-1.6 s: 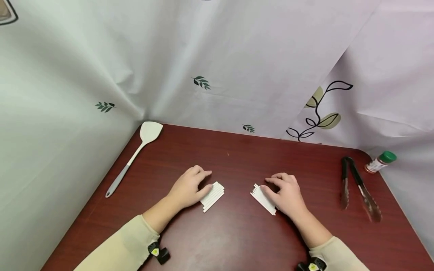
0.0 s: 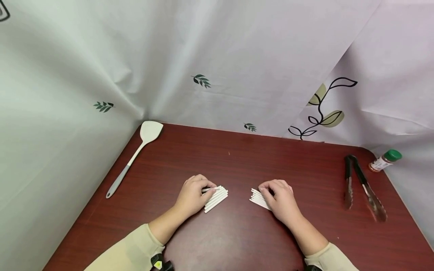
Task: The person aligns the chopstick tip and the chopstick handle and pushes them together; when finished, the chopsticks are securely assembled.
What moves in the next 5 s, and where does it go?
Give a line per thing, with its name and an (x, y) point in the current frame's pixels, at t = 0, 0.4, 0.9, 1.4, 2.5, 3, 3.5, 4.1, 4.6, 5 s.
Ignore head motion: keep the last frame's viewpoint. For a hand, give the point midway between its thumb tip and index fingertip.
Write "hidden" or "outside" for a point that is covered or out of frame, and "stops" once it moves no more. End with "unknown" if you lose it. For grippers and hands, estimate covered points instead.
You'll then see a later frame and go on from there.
white chopstick handle: (209, 190) (209, 188) (214, 191) (221, 198) (225, 209) (225, 211) (225, 213) (229, 208) (236, 207) (229, 193)
white chopstick tip: (267, 190) (274, 188) (268, 188) (254, 202) (245, 210) (245, 212) (245, 213) (253, 192) (247, 179) (232, 165)
left hand: (212, 191) (213, 188) (218, 192) (224, 201) (230, 212) (231, 214) (232, 216) (233, 213) (235, 219) (228, 204)
right hand: (259, 190) (265, 186) (260, 184) (245, 203) (236, 213) (235, 215) (235, 216) (254, 188) (247, 169) (230, 156)

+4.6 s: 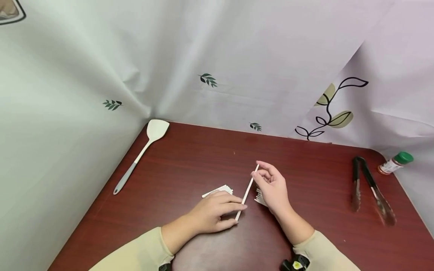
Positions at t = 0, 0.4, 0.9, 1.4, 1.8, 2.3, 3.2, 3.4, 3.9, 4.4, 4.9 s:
white chopstick handle: (241, 207) (234, 193) (213, 174) (210, 173) stops
white chopstick tip: (252, 179) (238, 165) (218, 152) (214, 153) stops
left hand: (240, 218) (233, 203) (214, 180) (209, 180) (208, 179) (207, 178) (208, 176) (211, 180) (219, 190) stops
right hand: (252, 169) (235, 155) (215, 146) (210, 149) (209, 148) (208, 147) (217, 161) (219, 173) (262, 195) (270, 200) (270, 202)

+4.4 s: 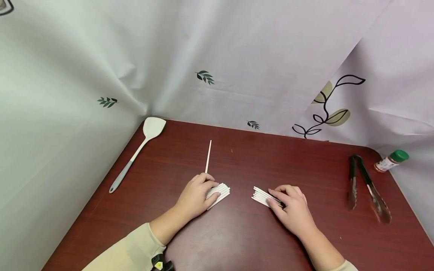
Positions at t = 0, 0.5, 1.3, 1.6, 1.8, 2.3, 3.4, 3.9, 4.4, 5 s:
white chopstick handle: (214, 189) (213, 189) (215, 187) (216, 191) (221, 199) (229, 210) (231, 215) (231, 213) (230, 212) (234, 202)
white chopstick tip: (267, 194) (267, 195) (271, 191) (273, 199) (258, 216) (252, 214) (253, 216) (252, 213) (253, 193) (236, 171)
left hand: (216, 191) (215, 190) (215, 188) (220, 194) (226, 202) (234, 213) (237, 218) (236, 215) (235, 218) (235, 211)
right hand: (267, 198) (267, 200) (274, 195) (265, 200) (249, 218) (246, 217) (243, 219) (244, 215) (251, 189) (233, 165)

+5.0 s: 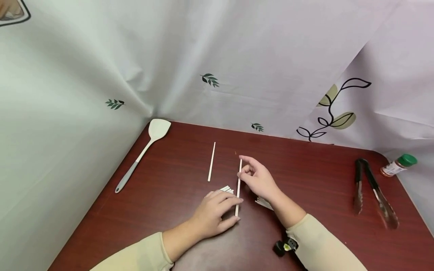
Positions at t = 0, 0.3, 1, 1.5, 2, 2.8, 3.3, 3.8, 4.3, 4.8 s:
white chopstick handle: (237, 204) (229, 183) (223, 171) stops
white chopstick tip: (240, 173) (233, 159) (229, 150) (224, 152) stops
left hand: (238, 213) (227, 195) (221, 178) (218, 178) (218, 180) (218, 178) (219, 181) (223, 189) (225, 192) (224, 196)
right hand: (237, 167) (228, 156) (225, 149) (220, 149) (218, 150) (224, 147) (223, 168) (240, 191) (267, 198) (264, 203)

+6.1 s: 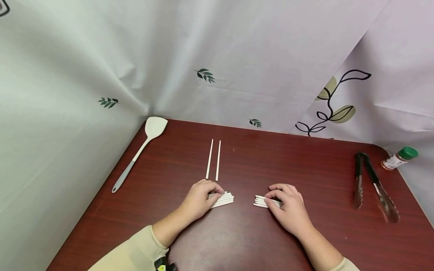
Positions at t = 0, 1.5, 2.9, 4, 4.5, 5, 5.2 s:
white chopstick handle: (216, 194) (219, 197) (230, 211) (230, 214) (229, 214) (233, 220) (239, 219)
white chopstick tip: (269, 199) (272, 196) (254, 213) (253, 215) (253, 210) (260, 202) (261, 194)
left hand: (219, 196) (222, 197) (234, 214) (235, 218) (235, 219) (238, 229) (240, 234)
right hand: (264, 203) (265, 195) (247, 216) (245, 218) (249, 214) (258, 198) (261, 191)

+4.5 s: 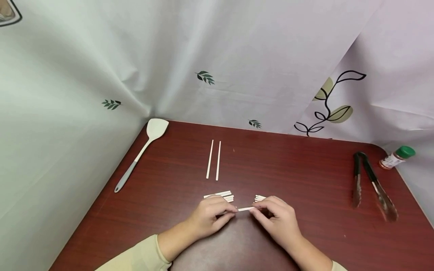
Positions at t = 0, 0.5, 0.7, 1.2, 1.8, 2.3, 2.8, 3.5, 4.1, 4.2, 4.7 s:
white chopstick handle: (229, 212) (233, 217) (239, 217) (239, 204) (237, 185) (237, 184) (234, 177) (227, 173) stops
white chopstick tip: (252, 208) (259, 200) (260, 192) (251, 176) (246, 163) (245, 159) (237, 154) (230, 153) stops
left hand: (234, 216) (237, 226) (239, 232) (237, 216) (235, 192) (236, 191) (234, 184) (226, 180) stops
right hand: (248, 211) (257, 197) (260, 189) (249, 169) (242, 158) (243, 151) (236, 145) (229, 150) stops

